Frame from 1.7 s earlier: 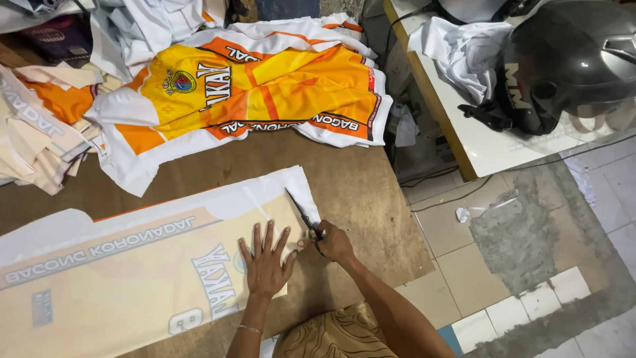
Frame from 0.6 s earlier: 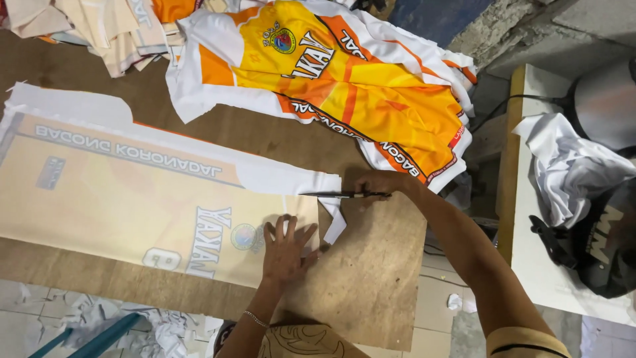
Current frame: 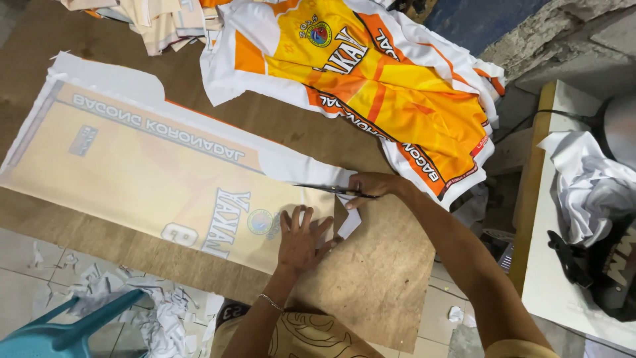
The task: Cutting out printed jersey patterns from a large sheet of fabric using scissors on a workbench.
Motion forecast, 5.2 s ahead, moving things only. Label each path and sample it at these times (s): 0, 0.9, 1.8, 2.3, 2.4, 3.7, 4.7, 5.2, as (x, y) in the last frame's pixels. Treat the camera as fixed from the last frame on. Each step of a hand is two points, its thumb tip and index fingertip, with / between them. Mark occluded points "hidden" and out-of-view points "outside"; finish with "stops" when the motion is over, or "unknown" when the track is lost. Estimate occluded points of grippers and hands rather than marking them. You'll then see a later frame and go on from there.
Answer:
black-handled scissors: (339, 190) (313, 193) (262, 194) (257, 184) (262, 178) (237, 144) (201, 132) (170, 122)
left hand: (335, 244)/(330, 219) (252, 206)/(250, 195) (229, 200)/(238, 190) (230, 202)/(240, 189) (230, 201)/(241, 188) (239, 214)/(241, 180) (149, 157)/(147, 141) (150, 161)/(150, 143)
right hand: (346, 208)/(350, 192) (311, 219)/(323, 196) (253, 213)/(265, 212) (249, 195)/(260, 194) (252, 190)/(271, 187) (238, 167)/(256, 149) (195, 155)/(217, 138) (162, 144)/(188, 129)

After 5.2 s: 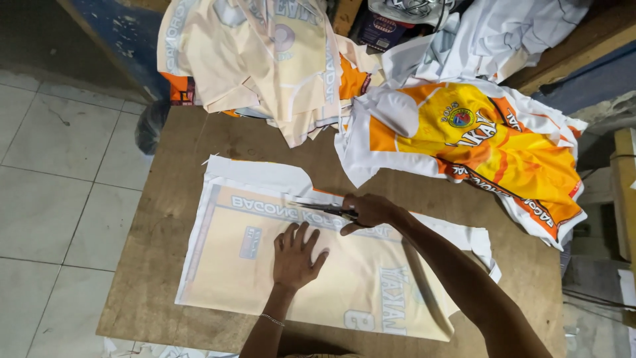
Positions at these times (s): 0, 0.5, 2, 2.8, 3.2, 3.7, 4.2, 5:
black-handled scissors: (333, 210) (304, 204) (238, 184) (442, 256) (370, 334) outside outside (274, 354)
folded cream jersey panel: (318, 266) (318, 266) (318, 266) (350, 256) (403, 276) (392, 276) (389, 274) (384, 271)
left hand: (327, 252)/(317, 233) (327, 252)/(317, 232) (316, 228)/(303, 208) unknown
right hand: (339, 235)/(344, 212) (309, 229)/(314, 205) (244, 209)/(255, 186) (439, 265)/(446, 255) outside/(373, 350) outside outside outside

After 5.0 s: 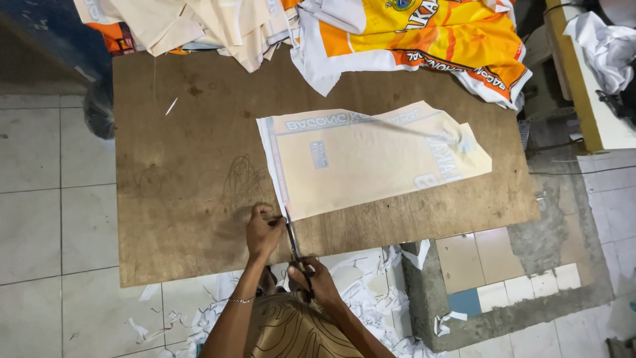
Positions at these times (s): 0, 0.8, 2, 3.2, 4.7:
black-handled scissors: (296, 253) (286, 224) (287, 210) (277, 190) (445, 206)
folded cream jersey panel: (373, 159) (371, 156) (371, 151) (371, 154) (434, 155)
left hand: (283, 219)/(272, 210) (282, 226)/(269, 215) (256, 142)/(249, 127) (281, 224)/(276, 208) (380, 231)/(400, 198)
right hand: (287, 268)/(291, 268) (289, 236)/(284, 240) (285, 226)/(285, 236) (276, 197)/(285, 209) (418, 213)/(421, 217)

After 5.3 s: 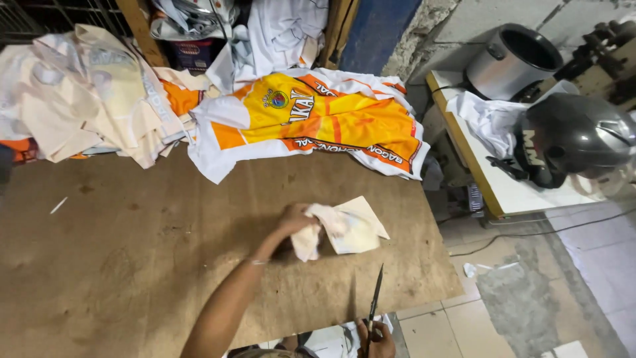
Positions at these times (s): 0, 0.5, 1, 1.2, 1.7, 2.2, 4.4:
black-handled scissors: (373, 310) (365, 295) (393, 307) (391, 255) (393, 229) stops
folded cream jersey panel: (338, 227) (100, 27) hidden hidden hidden hidden hidden
orange Team Lakay 09 jersey panel: (313, 117) (313, 117) (305, 117) (304, 110) (326, 201) (323, 242) (263, 295)
left hand: (319, 223)/(318, 211) (106, 57)/(125, 65) (245, 149)/(245, 150) (243, 120)/(245, 125) (315, 270)/(311, 273) (255, 309)/(253, 308) unknown
right hand: (358, 317)/(365, 328) (349, 306)/(359, 317) (379, 326)/(399, 337) (377, 267)/(398, 264) (341, 258)/(353, 223) (276, 292)/(264, 267) (400, 225)/(408, 230)

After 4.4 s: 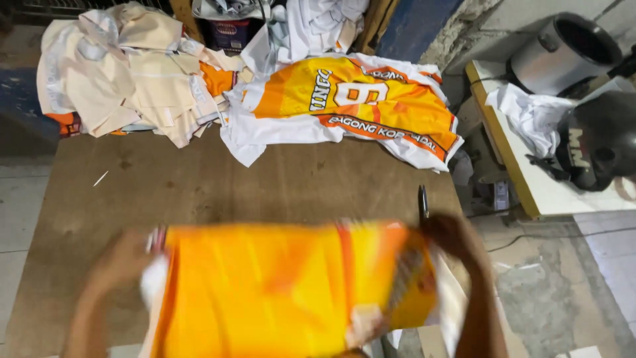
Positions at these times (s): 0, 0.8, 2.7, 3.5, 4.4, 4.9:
orange Team Lakay 09 jersey panel: (293, 283) (259, 193) (256, 143) (267, 165) (254, 234) (261, 215)
right hand: (440, 225)/(449, 231) (368, 246)/(374, 246) (547, 196)/(526, 172) (390, 236)/(397, 229) (394, 223)/(393, 225) (299, 249)/(303, 228)

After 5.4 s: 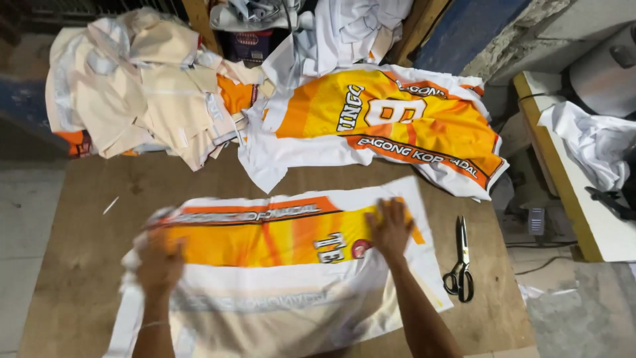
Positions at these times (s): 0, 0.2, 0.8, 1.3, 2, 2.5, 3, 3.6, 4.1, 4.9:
orange Team Lakay 09 jersey panel: (283, 264) (278, 261) (246, 269) (246, 269) (234, 277) (235, 272) (237, 256) (229, 274) (229, 274) (235, 274)
left hand: (176, 238)/(160, 222) (177, 237)/(155, 222) (199, 273)/(176, 251) (191, 278)/(168, 254) (189, 284)/(186, 275) (132, 258)/(136, 247) (146, 202)/(144, 197) (238, 296)/(215, 270) (240, 241)/(230, 220) (170, 221)/(167, 218)
right hand: (367, 213)/(379, 198) (367, 210)/(382, 194) (400, 254)/(414, 237) (401, 303)/(410, 297) (393, 246)/(394, 247) (392, 225)/(387, 220) (393, 186)/(392, 184) (381, 315)/(402, 291) (367, 229)/(375, 212) (392, 196)/(393, 195)

